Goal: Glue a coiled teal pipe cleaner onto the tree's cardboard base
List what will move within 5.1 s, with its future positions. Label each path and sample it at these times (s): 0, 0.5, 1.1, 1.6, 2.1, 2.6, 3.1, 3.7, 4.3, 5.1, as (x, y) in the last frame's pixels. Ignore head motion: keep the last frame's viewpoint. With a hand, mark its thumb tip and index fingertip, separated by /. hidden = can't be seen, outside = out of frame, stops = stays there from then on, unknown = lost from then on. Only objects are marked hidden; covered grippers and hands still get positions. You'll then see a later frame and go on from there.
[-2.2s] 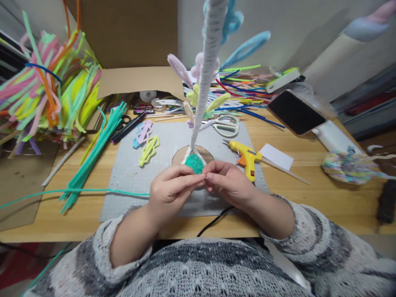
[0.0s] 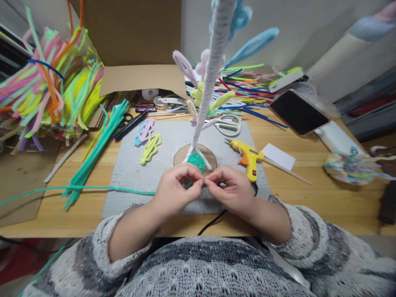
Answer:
left hand: (203, 182)/(202, 184) (204, 179)/(202, 180) (206, 180)/(204, 185) (203, 180)/(204, 182) (193, 176)/(200, 174) (167, 221)/(160, 235) (187, 208)/(192, 205) (187, 197)/(191, 196) (196, 198)/(199, 194) (199, 183)/(199, 163)
right hand: (205, 182)/(208, 186) (204, 175)/(207, 179) (206, 178)/(207, 181) (206, 171)/(205, 176) (216, 167)/(198, 174) (227, 148)/(230, 162) (200, 169)/(199, 168) (219, 174)/(216, 175) (219, 183)/(228, 189) (202, 180)/(193, 164)

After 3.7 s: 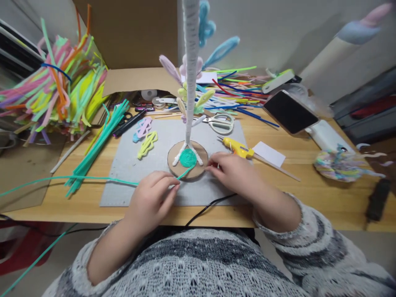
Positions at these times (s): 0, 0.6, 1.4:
left hand: (176, 187)/(179, 186) (185, 188)/(188, 186) (189, 176)/(191, 158)
right hand: (208, 168)/(207, 169) (209, 177)/(217, 183) (193, 173)/(186, 159)

